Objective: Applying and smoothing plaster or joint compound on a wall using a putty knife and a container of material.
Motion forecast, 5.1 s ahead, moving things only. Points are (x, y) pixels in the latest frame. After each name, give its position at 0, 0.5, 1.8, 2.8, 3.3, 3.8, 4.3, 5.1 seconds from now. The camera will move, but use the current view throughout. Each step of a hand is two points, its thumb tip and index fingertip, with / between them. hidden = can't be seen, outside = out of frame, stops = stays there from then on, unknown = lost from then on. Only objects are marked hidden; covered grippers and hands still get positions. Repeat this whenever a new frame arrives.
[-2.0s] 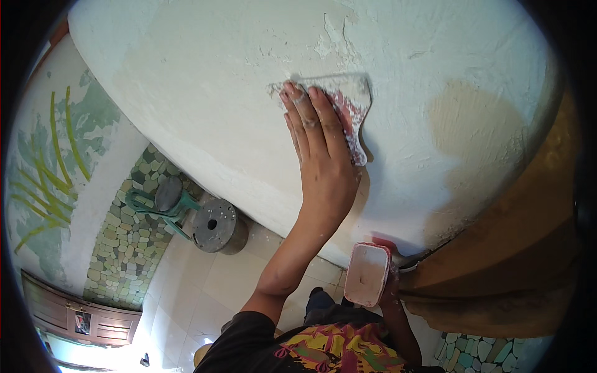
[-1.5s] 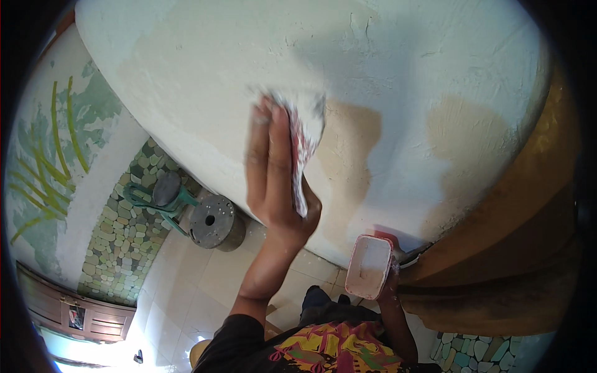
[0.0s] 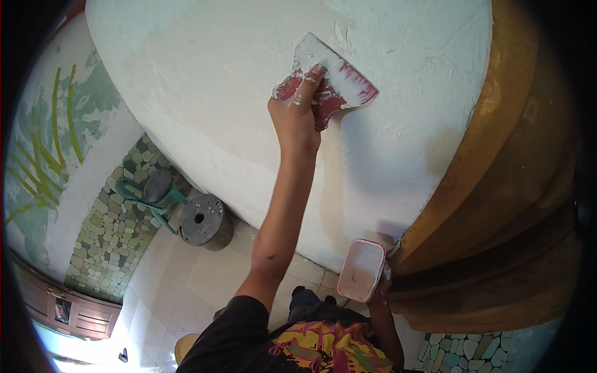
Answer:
red plastic putty scraper: (326, 82) (322, 109) (407, 29) (286, 88) (326, 77) (338, 77) (342, 74) (301, 29)
red rectangular plaster tub: (362, 270) (369, 269) (368, 265) (348, 273) (348, 278) (353, 273) stops
left hand: (316, 72)/(319, 80) (315, 99)/(315, 115) (420, 73)/(419, 16) (291, 92)/(283, 65) (314, 99)/(323, 45) (327, 112)/(333, 64) (323, 108)/(338, 56) (294, 67)/(306, 17)
right hand: (387, 262)/(370, 250) (391, 263)/(376, 253) (389, 260)/(374, 250) (373, 268)/(356, 256) (374, 275)/(360, 260) (378, 272)/(368, 257) (372, 270)/(362, 256) (372, 269)/(363, 254)

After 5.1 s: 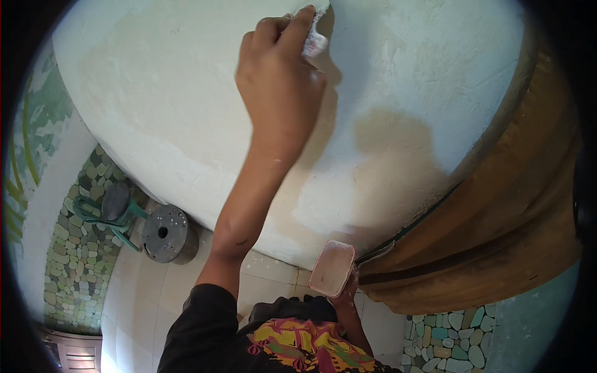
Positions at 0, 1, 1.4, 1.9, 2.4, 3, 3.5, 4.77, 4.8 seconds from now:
red plastic putty scraper: (313, 30) (302, 60) (288, 82) (271, 71) (264, 39) (285, 42) (373, 155) (383, 82) (380, 81)
red rectangular plaster tub: (333, 269) (330, 267) (330, 268) (330, 265) (327, 262) (317, 262) (323, 276) (330, 272) (329, 271)
left hand: (297, 70)/(322, 18) (298, 82)/(313, 41) (294, 99)/(301, 64) (282, 97)/(289, 60) (271, 67)/(272, 23) (282, 70)/(291, 16) (372, 172)/(387, 143) (387, 120)/(400, 69) (387, 122)/(400, 69)
right hand: (356, 264)/(344, 250) (353, 262)/(338, 251) (351, 264)/(338, 254) (351, 259)/(337, 248) (350, 257)/(335, 246) (340, 254)/(327, 245) (347, 260)/(334, 250) (352, 265)/(340, 253) (353, 266)/(341, 253)

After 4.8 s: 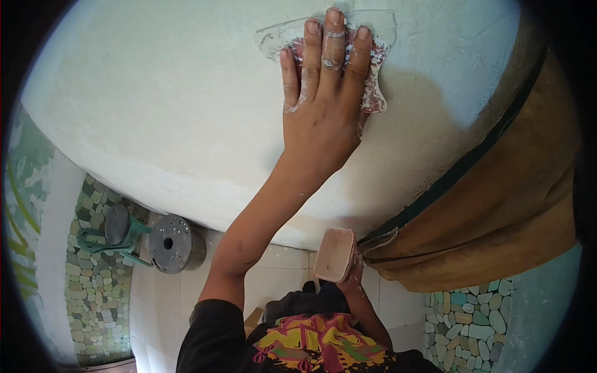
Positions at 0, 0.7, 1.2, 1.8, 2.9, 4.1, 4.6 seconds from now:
red plastic putty scraper: (345, 50) (344, 126) (252, 137) (279, 42) (331, 94) (336, 168) (342, 179)
left hand: (364, 96)/(367, 32) (352, 160)/(359, 113) (259, 161)/(256, 101) (297, 92)/(311, 32) (325, 117)/(351, 72) (322, 187)/(347, 154) (333, 196)/(354, 173)

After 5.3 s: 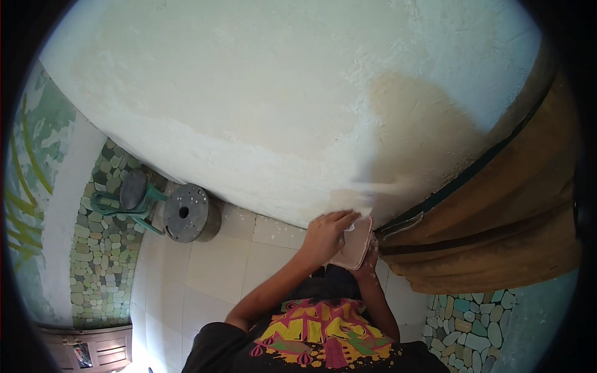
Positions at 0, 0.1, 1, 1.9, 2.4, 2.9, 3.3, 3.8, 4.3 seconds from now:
red plastic putty scraper: (353, 218) (349, 230) (321, 240) (222, 212) (185, 210) (176, 197) (160, 186) (139, 202) (125, 218)
red rectangular plaster tub: (353, 243) (355, 240) (330, 239) (233, 206) (190, 205) (182, 192) (166, 183) (143, 200) (129, 217)
left hand: (341, 231)/(359, 212) (338, 242)/(350, 223) (316, 248)/(301, 223) (211, 214)/(206, 208) (178, 205)/(184, 195) (168, 189)/(179, 181) (155, 177)/(165, 172) (135, 192)/(145, 189) (122, 205)/(131, 206)
right hand: (373, 234)/(360, 221) (373, 232)/(359, 221) (350, 224)/(327, 222) (245, 189)/(229, 191) (194, 182)/(189, 186) (171, 161)/(176, 165) (167, 170)/(170, 179) (131, 193)/(131, 192) (116, 219)/(119, 218)

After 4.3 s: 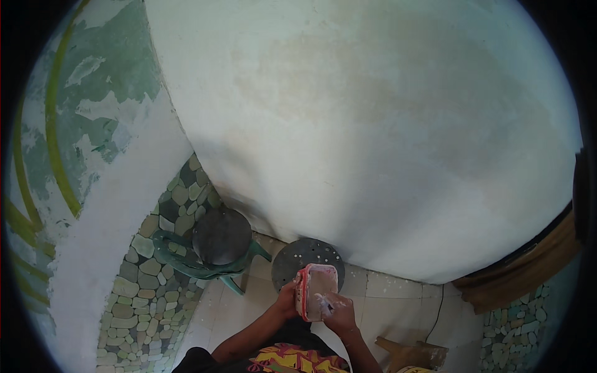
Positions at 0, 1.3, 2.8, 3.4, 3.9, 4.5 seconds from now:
red plastic putty scraper: (306, 293) (238, 216) (254, 195) (263, 204) (260, 202) (246, 199)
red rectangular plaster tub: (317, 292) (246, 223) (247, 201) (254, 203) stops
left hand: (296, 274)/(316, 275) (232, 207)/(250, 208) (227, 187)/(249, 185) (235, 194)/(252, 188) (236, 188)/(255, 184) (229, 187)/(249, 186)
right hand: (320, 299)/(322, 297) (233, 222)/(244, 216) (255, 210)/(258, 193) (260, 211)/(264, 197) (262, 211)/(263, 198) (248, 210)/(249, 198)

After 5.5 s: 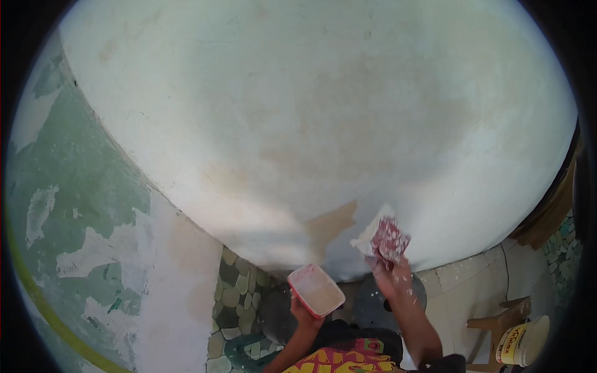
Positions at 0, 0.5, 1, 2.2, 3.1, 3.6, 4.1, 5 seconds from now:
red plastic putty scraper: (382, 238) outside outside (289, 16) (302, 76) (352, 0) (341, 87) (420, 238)
red rectangular plaster tub: (315, 290) (308, 289) (305, 280) (317, 266) (320, 264) (323, 265) (320, 271) (312, 271)
left hand: (292, 292)/(306, 275) (283, 294)/(300, 276) (281, 282)/(298, 267) (294, 262)/(312, 253) (297, 259)/(316, 250) (300, 259)/(318, 251) (298, 263)/(317, 256) (289, 268)/(307, 257)
right hand: (388, 248)/(385, 230) (373, 15)/(369, 5) (319, 3)/outside (327, 22)/(300, 4) (326, 73)/(310, 55) (372, 17)/outside (370, 89)/(343, 74) (411, 247)/(422, 228)

